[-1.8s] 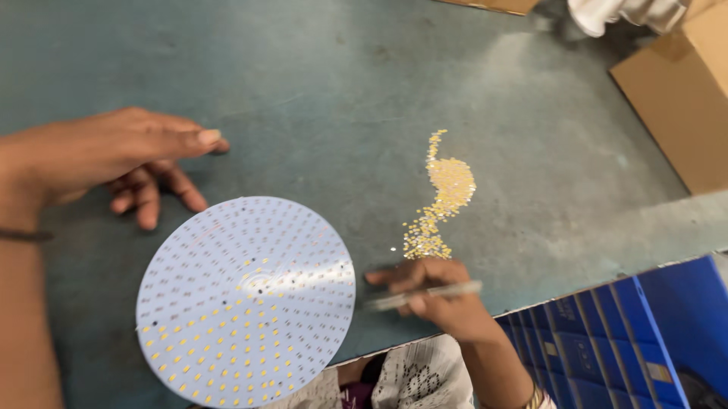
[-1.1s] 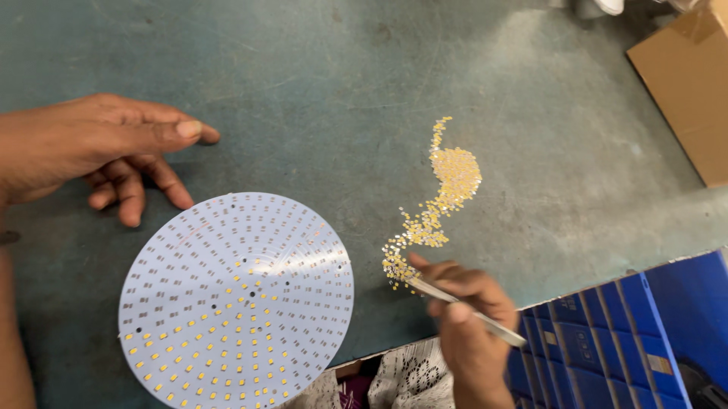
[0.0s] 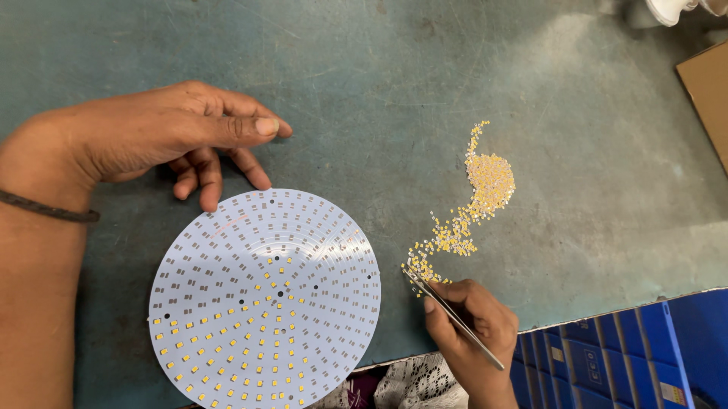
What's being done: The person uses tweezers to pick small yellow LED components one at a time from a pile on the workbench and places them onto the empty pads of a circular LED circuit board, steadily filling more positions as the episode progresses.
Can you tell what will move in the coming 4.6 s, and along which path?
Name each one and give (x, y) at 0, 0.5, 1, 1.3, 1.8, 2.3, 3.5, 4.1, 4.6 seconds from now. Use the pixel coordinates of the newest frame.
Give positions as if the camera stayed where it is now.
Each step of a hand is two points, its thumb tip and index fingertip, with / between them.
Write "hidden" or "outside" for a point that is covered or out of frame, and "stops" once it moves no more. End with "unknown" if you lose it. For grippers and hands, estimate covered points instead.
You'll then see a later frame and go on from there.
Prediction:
metal tweezers: (453, 318) (420, 345) (377, 356) (443, 329) (449, 329) (418, 342) (457, 302) (445, 310) (445, 306)
small yellow LED chip: (403, 266) (360, 298) (313, 311) (305, 316) (305, 316) hidden hidden hidden hidden
small yellow LED chip: hidden hidden hidden hidden (399, 278) (352, 296) hidden hidden hidden
left hand: (277, 123)/(279, 136) (290, 124)/(296, 139) (292, 127)/(292, 133) (287, 127)/(297, 133) (289, 127)/(287, 136) stops
right hand: (429, 296)/(439, 291) (393, 322)/(407, 320) (352, 340)/(365, 333) (416, 306)/(427, 302) (423, 303)/(437, 299) (386, 323)/(399, 317) (430, 279)/(442, 276) (419, 293)/(432, 284) (418, 296)/(430, 282)

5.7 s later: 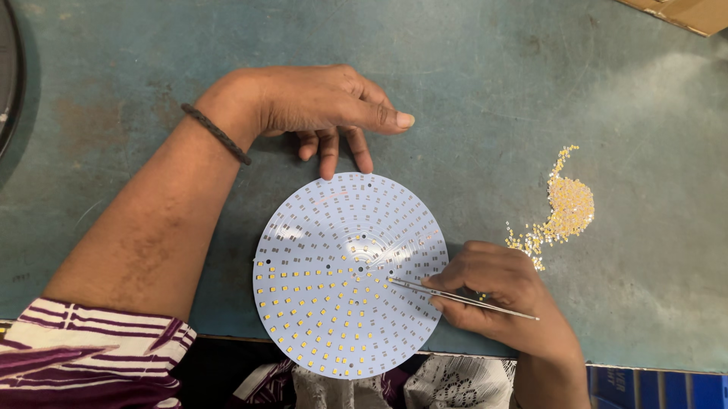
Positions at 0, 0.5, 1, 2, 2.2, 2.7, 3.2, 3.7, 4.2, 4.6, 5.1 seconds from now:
metal tweezers: (464, 300) (508, 300) (527, 356) (503, 347) (473, 336) (463, 318) (534, 354) (500, 351) stops
small yellow LED chip: hidden hidden hidden (440, 296) (401, 299) (393, 292) hidden hidden hidden hidden hidden
left hand: (410, 126)/(382, 130) (405, 126)/(381, 133) (383, 125)/(369, 127) (385, 127)/(384, 129) (398, 138)/(392, 133) (407, 141)/(391, 136) (395, 143)/(386, 140) (393, 144)/(384, 138) (396, 147)/(386, 138) (398, 146)/(389, 141) (403, 147)/(392, 144)
right hand: (433, 306)/(438, 289) (470, 291)/(476, 276) (500, 328)/(506, 324) (471, 326)/(482, 321) (442, 332)/(451, 320) (439, 321)/(436, 302) (505, 317)/(514, 314) (468, 329)/(484, 325) stops

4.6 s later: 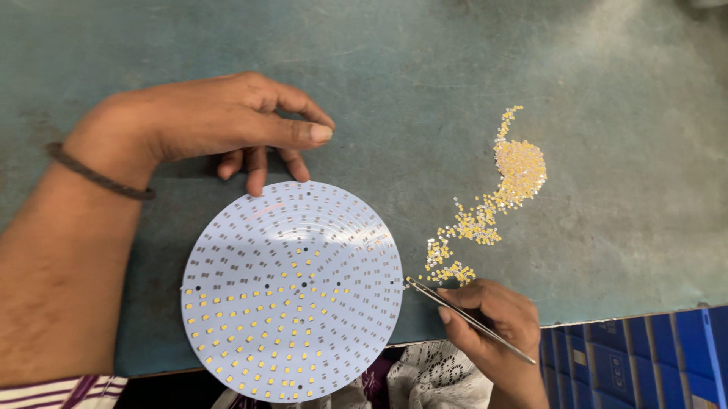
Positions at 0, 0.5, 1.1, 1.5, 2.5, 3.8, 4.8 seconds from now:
metal tweezers: (472, 322) (474, 320) (439, 322) (465, 322) (483, 316) (473, 320) (478, 318)
small yellow LED chip: hidden (412, 284) (366, 300) hidden hidden hidden hidden
left hand: (326, 137)/(327, 132) (330, 137)/(330, 134) (341, 141)/(339, 137) (337, 141)/(338, 136) (336, 145)/(337, 139) stops
right hand: (438, 307)/(450, 296) (443, 306)/(454, 295) (410, 324)/(416, 307) (428, 317)/(437, 304) (451, 304)/(462, 297) (445, 313)/(456, 302) (449, 308)/(463, 303)

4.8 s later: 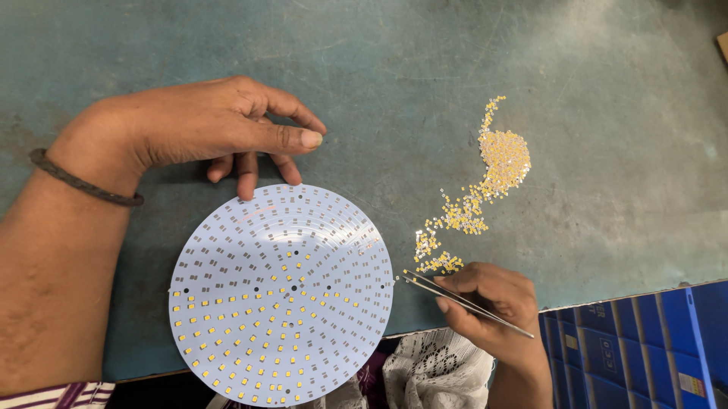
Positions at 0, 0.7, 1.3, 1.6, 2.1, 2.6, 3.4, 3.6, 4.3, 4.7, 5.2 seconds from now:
metal tweezers: (469, 306) (440, 318) (480, 311) (478, 312) (479, 312) (450, 311) (478, 298) (475, 298) (459, 312) (490, 290) (481, 287)
small yellow LED chip: (405, 272) (370, 297) hidden hidden hidden hidden hidden hidden hidden hidden hidden
small yellow LED chip: hidden hidden (412, 281) (412, 281) (411, 286) (380, 294) hidden hidden hidden hidden hidden
small yellow LED chip: hidden hidden hidden hidden hidden hidden (414, 270) (411, 270) (389, 297) hidden hidden
right hand: (440, 297)/(454, 291) (408, 321)/(419, 307) (453, 309)/(465, 297) (449, 307)/(461, 295) (447, 308)/(459, 299) (419, 313)/(430, 301) (447, 289)/(458, 282) (445, 289)/(455, 281) (426, 314)/(438, 307) (455, 281)/(466, 278) (450, 282)/(459, 275)

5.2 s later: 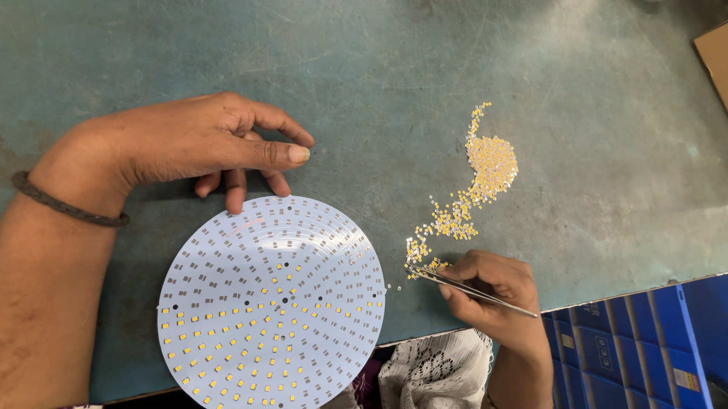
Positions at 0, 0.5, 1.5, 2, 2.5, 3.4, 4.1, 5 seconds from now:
metal tweezers: (473, 292) (454, 335) (476, 311) (455, 345) (445, 333) (470, 327) (467, 329) (467, 334)
small yellow LED chip: (407, 266) (382, 318) hidden hidden hidden hidden hidden hidden
small yellow LED chip: hidden hidden (409, 283) (383, 320) (373, 313) hidden hidden hidden
right hand: (443, 287)/(452, 280) (418, 336)/(433, 328) (447, 304)/(457, 297) (418, 340)/(438, 334) (412, 332)/(428, 323) (439, 312)/(458, 312) (435, 317)/(454, 314) (437, 321)/(452, 317)

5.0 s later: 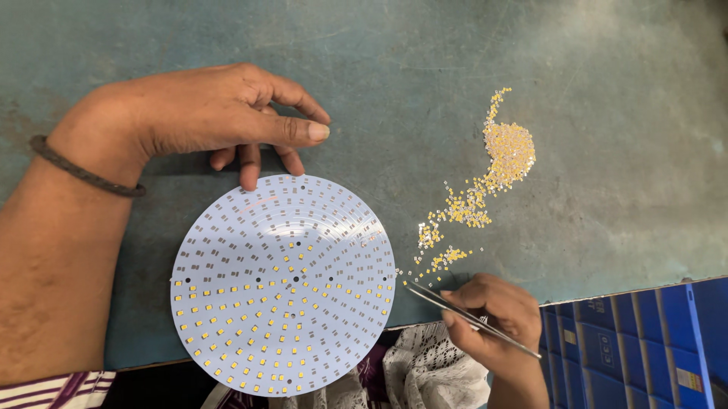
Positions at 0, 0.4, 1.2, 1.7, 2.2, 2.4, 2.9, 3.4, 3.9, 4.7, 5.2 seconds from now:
metal tweezers: (473, 320) (464, 329) (488, 315) (482, 314) (441, 331) (439, 331) (492, 318) (486, 319) (484, 315) (420, 344) (492, 324)
small yellow LED chip: hidden hidden hidden (420, 274) (371, 303) (371, 301) hidden hidden hidden hidden hidden
small yellow LED chip: hidden hidden hidden hidden hidden hidden hidden hidden (422, 276) (356, 304) hidden
right hand: (443, 306)/(459, 303) (428, 317)/(446, 313) (457, 302)/(470, 296) (451, 301)/(469, 297) (408, 325)/(422, 314) (407, 327)/(420, 313) (463, 302)/(478, 299) (454, 304)/(474, 302) (453, 304)/(468, 299) (390, 335)/(407, 326) (466, 308)/(485, 309)

